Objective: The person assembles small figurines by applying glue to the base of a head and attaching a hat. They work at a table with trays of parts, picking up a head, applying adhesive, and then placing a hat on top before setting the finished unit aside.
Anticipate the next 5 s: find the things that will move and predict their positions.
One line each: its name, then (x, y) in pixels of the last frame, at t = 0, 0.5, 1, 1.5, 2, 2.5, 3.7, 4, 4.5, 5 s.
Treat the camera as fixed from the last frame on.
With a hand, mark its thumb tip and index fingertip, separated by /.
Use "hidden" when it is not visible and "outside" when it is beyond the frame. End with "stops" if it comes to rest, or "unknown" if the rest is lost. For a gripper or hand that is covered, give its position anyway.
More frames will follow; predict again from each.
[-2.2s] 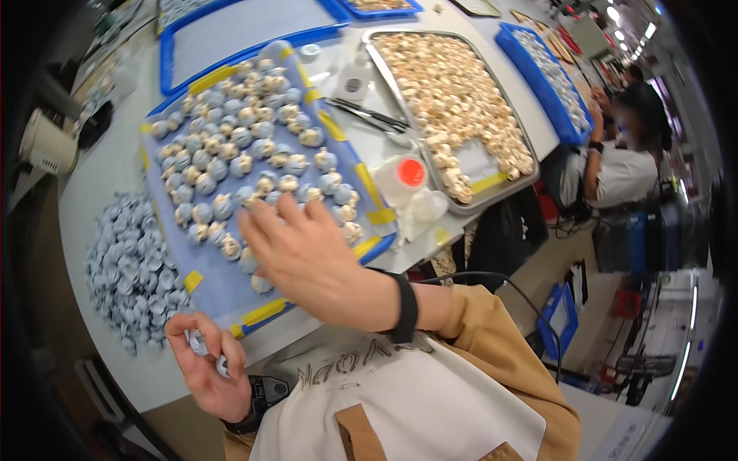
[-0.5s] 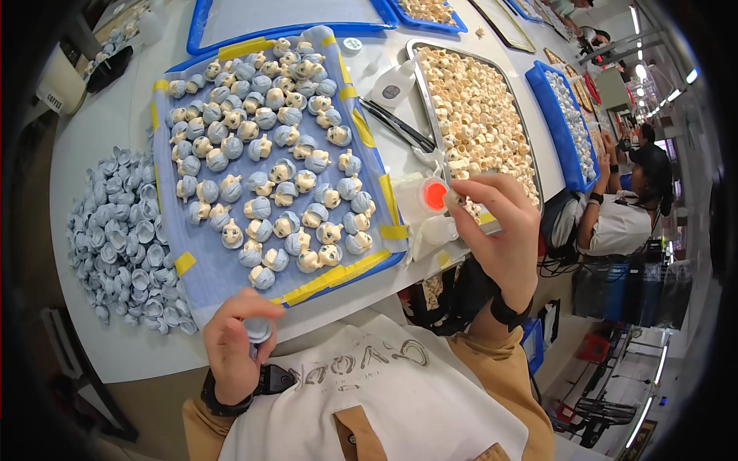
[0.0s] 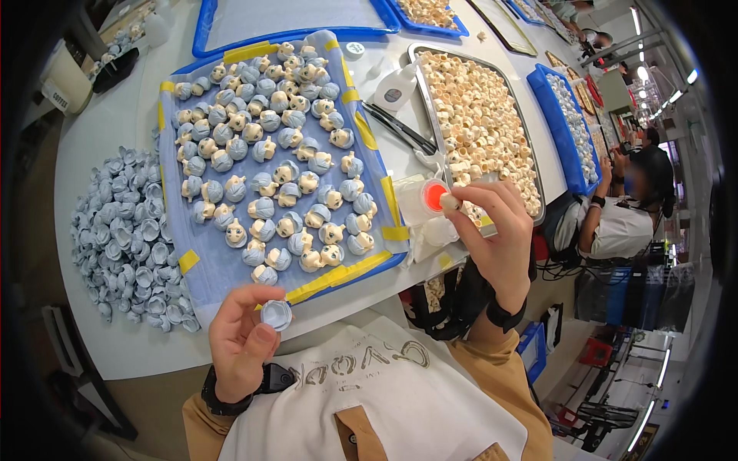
cream figurine head: (450, 203) (457, 212) (460, 204) (446, 199) (453, 206) (329, 330) (314, 338) (316, 339) (296, 298) (280, 260)
light blue figurine hat: (276, 315) (291, 320) (296, 324) (296, 323) (301, 320) (315, 326) (303, 341) (304, 343) (305, 339) (278, 252)
light blue figurine hat: hidden (258, 346) (261, 347) (261, 344) (264, 343) (273, 343) hidden hidden hidden (220, 330)
left hand: (264, 325)/(273, 293) (293, 339)/(279, 295) (294, 344)/(285, 303) (296, 342)/(287, 302) (307, 340)/(288, 299) (324, 348)/(305, 308) (285, 310)/(326, 329) (291, 316)/(330, 330) (288, 313)/(325, 316) (196, 330)/(230, 302)
right hand: (455, 210)/(460, 192) (454, 224)/(467, 201) (458, 217)/(469, 190) (450, 209)/(448, 186) (454, 221)/(465, 201) (350, 334)/(338, 320) (349, 345)/(323, 332) (346, 350)/(322, 333) (312, 345)/(300, 310) (292, 263)/(278, 220)

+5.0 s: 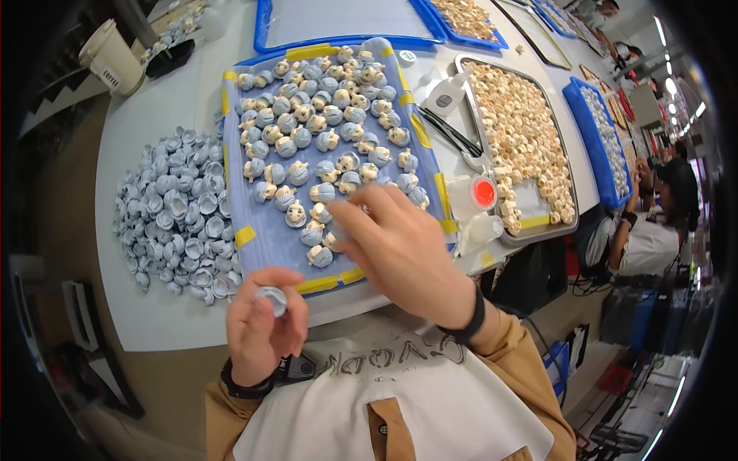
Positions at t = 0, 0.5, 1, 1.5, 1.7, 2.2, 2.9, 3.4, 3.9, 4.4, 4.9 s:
light blue figurine hat: (338, 229) (295, 186) (295, 186) (297, 185) (299, 172) stops
light blue figurine hat: (271, 301) (299, 308) (313, 305) (329, 310) (335, 312) (350, 316) (348, 316) (352, 305) (377, 291) (371, 298) (342, 253)
cream figurine head: hidden hidden (558, 197) (475, 259) (405, 301) (448, 251) (492, 194) (492, 198) (412, 299) (381, 300) (346, 258)
left hand: (249, 297)/(284, 276) (290, 314)/(319, 272) (316, 314)/(339, 288) (289, 238)/(292, 208) (316, 250)/(322, 216) (385, 335)/(376, 315) (357, 336)/(364, 291) (351, 327)/(356, 284) (363, 308)/(371, 266) (353, 301)/(355, 254) (166, 318)/(109, 285)
right hand: (345, 246)/(338, 203) (536, 214)/(556, 171) (553, 199)/(560, 177) (391, 336)/(382, 317) (402, 318)/(394, 296) (385, 336)/(376, 308) (493, 200)/(499, 182) (490, 207)/(504, 193) (417, 309)/(430, 280) (376, 321)/(373, 276) (353, 282)/(343, 237)

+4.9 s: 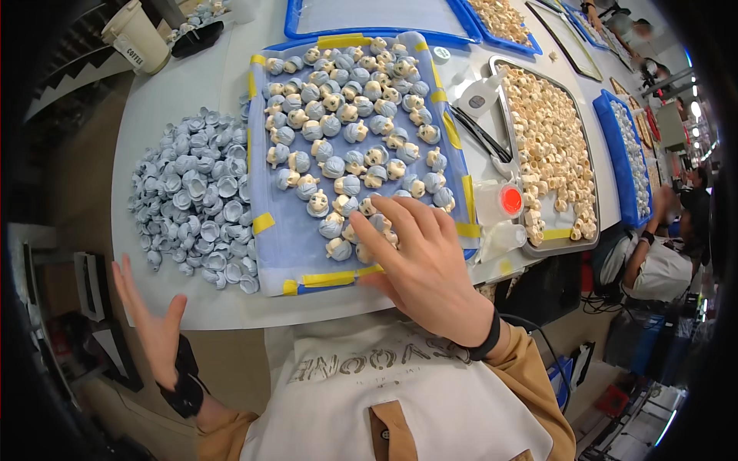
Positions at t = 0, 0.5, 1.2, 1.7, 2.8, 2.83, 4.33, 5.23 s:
light blue figurine hat: hidden hidden hidden hidden hidden hidden (354, 286) (340, 293)
cream figurine head: hidden hidden hidden hidden hidden hidden (388, 301) (517, 207)
bunch of light blue hats: hidden hidden (148, 243) (146, 240) (132, 272) (134, 271) (340, 306) (307, 293)
left hand: (177, 298)/(121, 262) (181, 283)/(141, 235) (158, 247)/(138, 205) (146, 242)/(140, 218) (125, 268)/(119, 251) (123, 267)/(118, 252) (357, 293)/(377, 264) (342, 311)/(344, 278)
right hand: (371, 279)/(365, 232) (462, 286)/(466, 257) (452, 278)/(454, 252) (443, 276)/(443, 251) (435, 278)/(439, 251) (437, 277)/(442, 249) (400, 315)/(385, 297) (525, 215)/(528, 195)

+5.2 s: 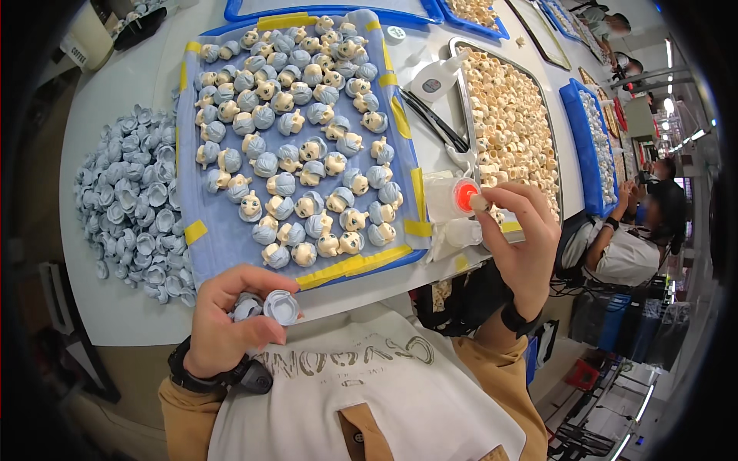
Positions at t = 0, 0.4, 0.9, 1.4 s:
light blue figurine hat: (280, 308) (327, 334) (321, 364) (319, 352)
cream figurine head: (479, 204) (350, 341) (341, 364) (333, 353)
bunch of light blue hats: (246, 309) (284, 332) (286, 365) (282, 356)
left hand: (283, 330)/(286, 288) (337, 370)/(312, 313) (335, 396)/(309, 353) (333, 384)/(300, 343)
right hand: (488, 213)/(492, 192) (369, 342)/(365, 328) (349, 368)/(345, 352) (349, 359)/(337, 340)

